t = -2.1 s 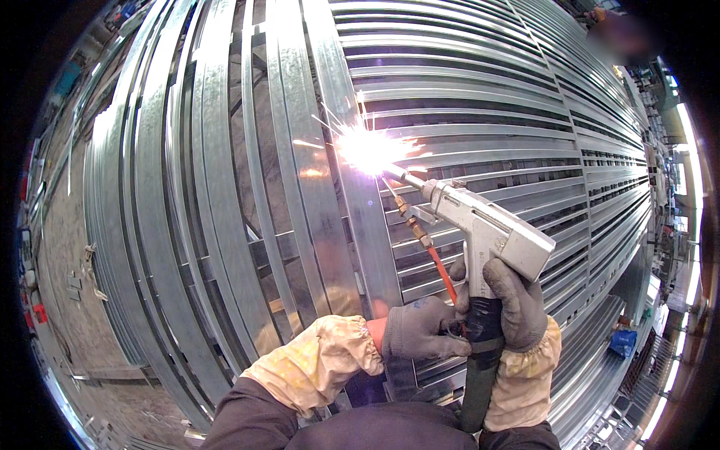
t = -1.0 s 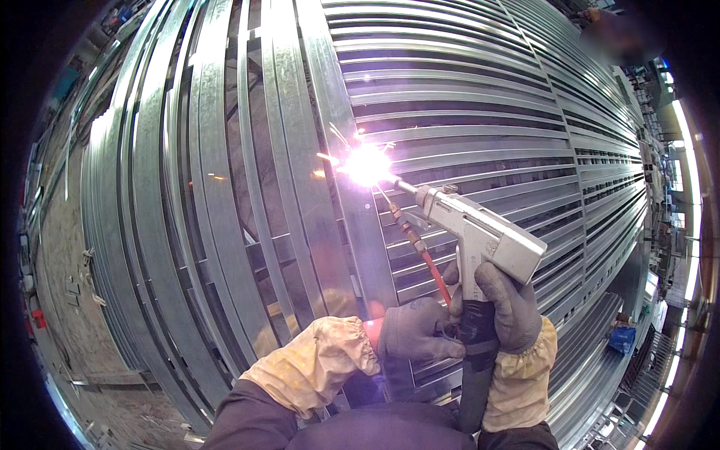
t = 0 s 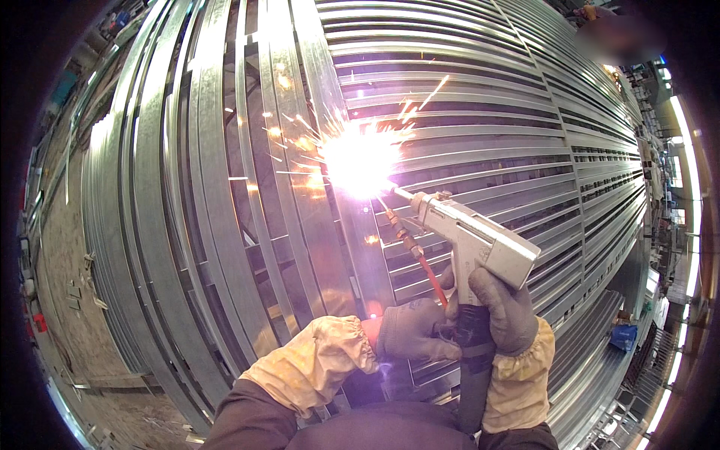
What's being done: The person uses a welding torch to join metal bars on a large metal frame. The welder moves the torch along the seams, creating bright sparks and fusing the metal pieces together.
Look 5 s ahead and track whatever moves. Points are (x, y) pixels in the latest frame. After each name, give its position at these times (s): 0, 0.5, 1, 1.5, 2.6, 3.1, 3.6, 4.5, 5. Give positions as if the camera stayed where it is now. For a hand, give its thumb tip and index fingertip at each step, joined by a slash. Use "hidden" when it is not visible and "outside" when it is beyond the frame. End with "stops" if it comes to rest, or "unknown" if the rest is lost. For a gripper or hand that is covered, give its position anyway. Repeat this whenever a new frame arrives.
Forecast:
silver handheld laser welding torch: (471, 243) (471, 243) (476, 260) (476, 256) (476, 260) (476, 264) (483, 238) (472, 233) (470, 233)
left hand: (453, 354)/(456, 335) (455, 352)/(454, 333) (462, 358)/(460, 346) (462, 358)/(467, 345) (461, 359)/(459, 349) (461, 360)/(457, 351) (467, 350)/(474, 332) (466, 342)/(468, 334) (463, 344)/(468, 332)
right hand: (472, 272)/(459, 257) (474, 276)/(465, 258) (480, 291)/(471, 271) (481, 286)/(470, 265) (482, 288)/(466, 274) (482, 296)/(470, 276) (486, 272)/(476, 253) (476, 258)/(463, 241) (474, 261)/(461, 247)

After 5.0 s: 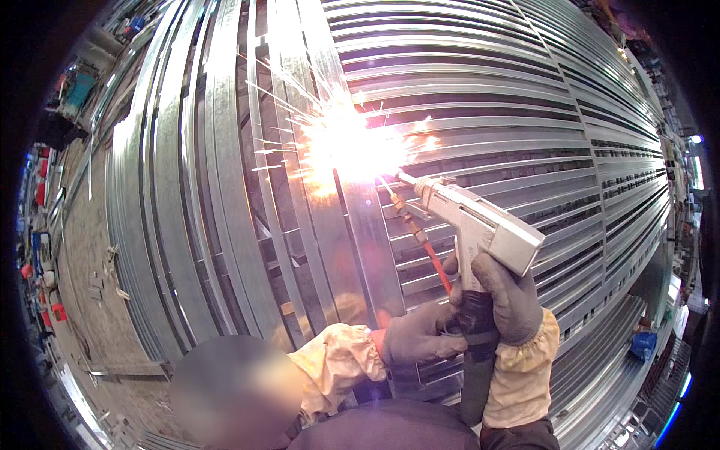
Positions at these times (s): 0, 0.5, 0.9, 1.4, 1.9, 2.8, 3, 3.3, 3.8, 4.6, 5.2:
silver handheld laser welding torch: (476, 227) (477, 232) (478, 236) (477, 239) (477, 240) (688, 285) (555, 281) (503, 272) (496, 262) stops
left hand: (466, 347)/(474, 334) (467, 351)/(472, 337) (467, 352)/(464, 344) (465, 354)/(464, 344) (464, 353)/(467, 344) outside/(584, 420) (523, 429)/(539, 387) (503, 405)/(514, 374) (500, 394)/(513, 366) (498, 396)/(512, 366) (496, 397)/(508, 372)
right hand: (476, 257)/(465, 242) (478, 258)/(465, 244) (478, 264)/(463, 253) (476, 271)/(466, 254) (476, 273)/(467, 253) (673, 359)/(636, 316) (562, 328)/(537, 300) (507, 310)/(485, 296) (498, 297)/(480, 282) (497, 297)/(482, 274) (494, 299)/(479, 283)

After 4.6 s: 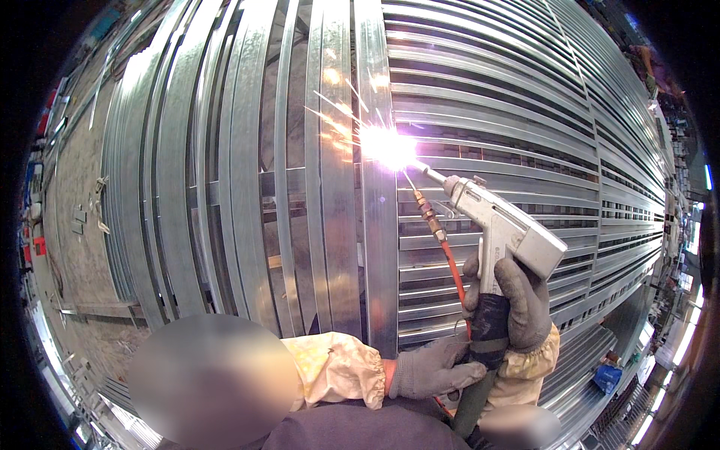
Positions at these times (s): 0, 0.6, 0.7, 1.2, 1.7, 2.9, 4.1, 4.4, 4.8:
silver handheld laser welding torch: (502, 229) (499, 231) (501, 233) (500, 237) (499, 241) (499, 275) stops
left hand: (484, 369)/(498, 343) (480, 370)/(492, 350) (482, 370)/(496, 348) (478, 375)/(492, 353) (479, 377)/(492, 359) (476, 399)/(487, 379) (470, 395)/(481, 377) (475, 397)/(483, 375) (474, 400)/(482, 376)
right hand: (503, 256)/(487, 237) (499, 259)/(484, 245) (500, 261)/(484, 247) (501, 264)/(483, 257) (501, 269)/(481, 264) (498, 308)/(485, 289) (495, 301)/(476, 292) stops

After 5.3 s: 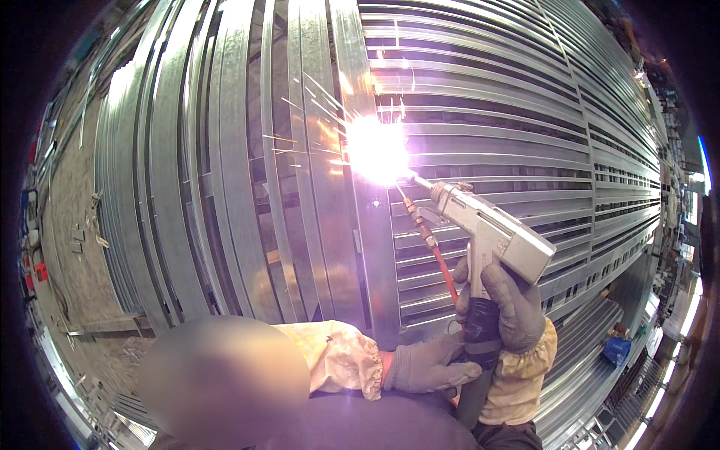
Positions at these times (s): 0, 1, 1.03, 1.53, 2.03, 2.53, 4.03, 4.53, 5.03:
silver handheld laser welding torch: (489, 236) (487, 245) (488, 246) (489, 261) (487, 260) (487, 261) (485, 266) (483, 270) (488, 283)
left hand: (479, 371)/(489, 349) (478, 377)/(487, 362) (476, 378)/(484, 364) (477, 383)/(483, 370) (475, 381)/(484, 366) (476, 385)/(487, 365) (472, 387)/(480, 372) (473, 390)/(480, 375) (475, 403)/(484, 381)
right hand: (489, 262)/(470, 256) (487, 272)/(470, 260) (487, 273)/(470, 260) (492, 292)/(477, 275) (486, 293)/(475, 267) (481, 293)/(472, 269) (480, 298)/(469, 281) (478, 304)/(470, 283) (485, 319)/(479, 295)

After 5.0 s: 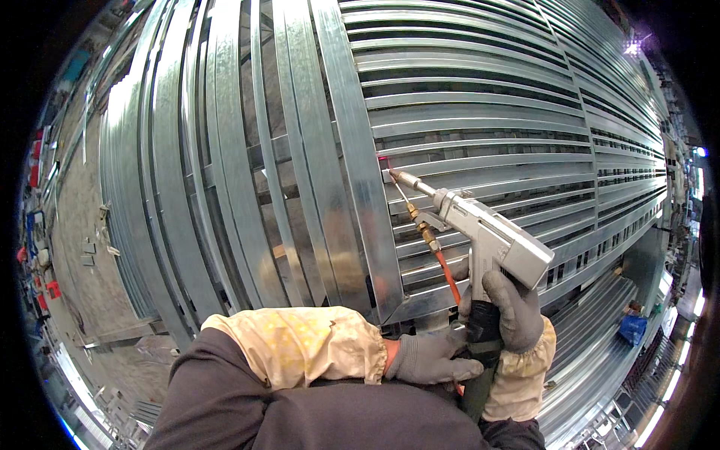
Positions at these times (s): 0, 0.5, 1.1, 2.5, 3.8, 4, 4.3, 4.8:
silver handheld laser welding torch: (488, 241) (484, 238) (483, 239) (482, 246) (481, 256) stops
left hand: (485, 370)/(494, 350) (482, 365)/(484, 356) (479, 364)/(480, 354) (477, 370)/(483, 353) (475, 377)/(485, 360) (472, 378)/(479, 359) (472, 378)/(472, 367) (473, 380)/(481, 362)
right hand: (486, 275)/(480, 254) (482, 268)/(470, 252) (479, 267)/(469, 253) (480, 272)/(466, 261) (477, 284)/(466, 268) stops

